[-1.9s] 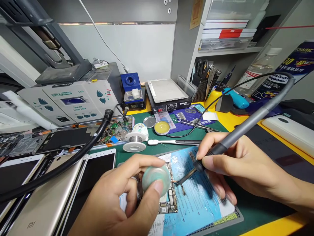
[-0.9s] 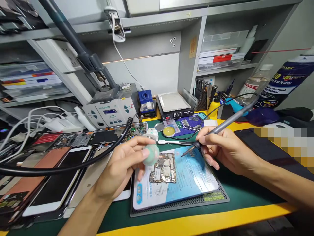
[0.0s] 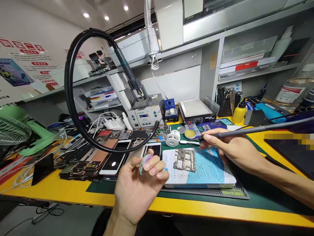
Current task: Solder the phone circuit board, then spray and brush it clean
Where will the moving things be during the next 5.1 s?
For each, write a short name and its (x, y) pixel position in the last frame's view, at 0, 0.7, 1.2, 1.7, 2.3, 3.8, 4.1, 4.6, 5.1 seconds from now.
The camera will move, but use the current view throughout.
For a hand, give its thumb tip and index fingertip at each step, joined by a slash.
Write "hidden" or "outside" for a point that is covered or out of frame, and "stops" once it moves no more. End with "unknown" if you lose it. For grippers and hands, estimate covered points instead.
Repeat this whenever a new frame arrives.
gray soldering iron: (240, 132) (227, 144) (228, 143) (230, 141) (241, 134) (244, 123) (255, 128) (257, 128) (257, 131)
small round desoldering wick spool: (146, 163) (160, 157) (167, 152) (171, 152) (167, 149) (170, 139) (178, 135) (180, 157) (177, 145)
phone circuit board: (184, 160) (181, 156) (184, 156) (194, 157) stops
left hand: (146, 159)/(146, 155) (158, 153)/(161, 147) (166, 146)/(168, 142) (171, 146)/(173, 143) (171, 146)/(165, 138) (176, 143)/(172, 139) (183, 136)/(181, 132) (185, 154)/(181, 159) (183, 146)/(181, 150)
right hand: (202, 136)/(201, 137) (201, 144)/(195, 143) (202, 143)/(196, 142) (200, 138)/(194, 135) (209, 130)/(204, 128) (215, 127)/(218, 132) (217, 125)/(212, 126) (220, 128)/(213, 126) (220, 128)/(213, 126)

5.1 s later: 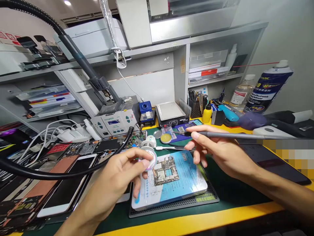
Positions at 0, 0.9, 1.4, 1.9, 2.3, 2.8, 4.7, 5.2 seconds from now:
gray soldering iron: (221, 135) (221, 157) (228, 169) (226, 179) (225, 179) (222, 180) (196, 154) (204, 165)
small round desoldering wick spool: (148, 158) (162, 148) (164, 165) (161, 177) hidden hidden (158, 163) (159, 163)
left hand: (154, 159)/(153, 162) (170, 146)/(160, 140) (172, 163)/(171, 158) (164, 171)/(173, 168) (164, 172)/(173, 172) (170, 174)/(179, 179) (161, 161)/(164, 160) (162, 160)/(166, 164)
right hand: (190, 134)/(184, 131) (183, 157)/(179, 142) (190, 163)/(184, 149) (193, 174)/(189, 163) (194, 175)/(191, 167) (196, 178)/(195, 173) (181, 158)/(186, 163) (185, 178)/(184, 175)

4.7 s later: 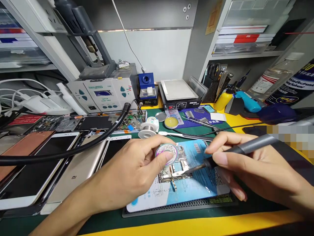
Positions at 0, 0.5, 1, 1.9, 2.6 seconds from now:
gray soldering iron: (235, 152) (239, 166) (237, 180) (243, 184) (238, 186)
left hand: (172, 153)/(174, 151) (174, 153)/(175, 156) (175, 155)/(176, 161) (174, 154)/(170, 165) (173, 154)/(168, 165)
right hand: (209, 154)/(210, 160) (203, 178)/(203, 174) (206, 174)/(204, 179) (208, 181)/(206, 180) (207, 183)/(203, 183)

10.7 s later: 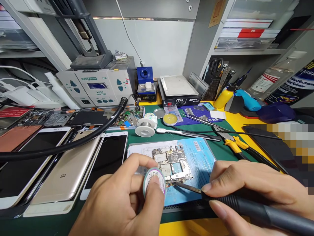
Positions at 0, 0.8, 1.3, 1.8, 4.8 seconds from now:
right hand: (204, 192)/(209, 195) (209, 196)/(210, 204) (207, 191)/(210, 200) (206, 192)/(208, 201) unknown

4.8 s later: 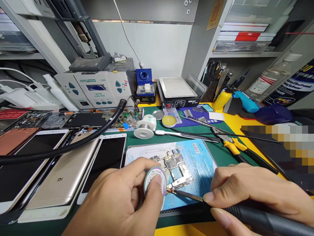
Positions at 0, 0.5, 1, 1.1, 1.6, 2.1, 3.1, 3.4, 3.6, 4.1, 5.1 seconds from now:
gray soldering iron: hidden hidden (252, 220) (252, 218) (252, 221) (251, 221) (261, 205) (268, 187) (266, 183) (261, 187) (258, 189)
small round desoldering wick spool: hidden hidden (156, 181) (156, 181) (158, 179) (158, 178) (157, 173) (158, 174) (161, 178) (161, 180) (159, 177)

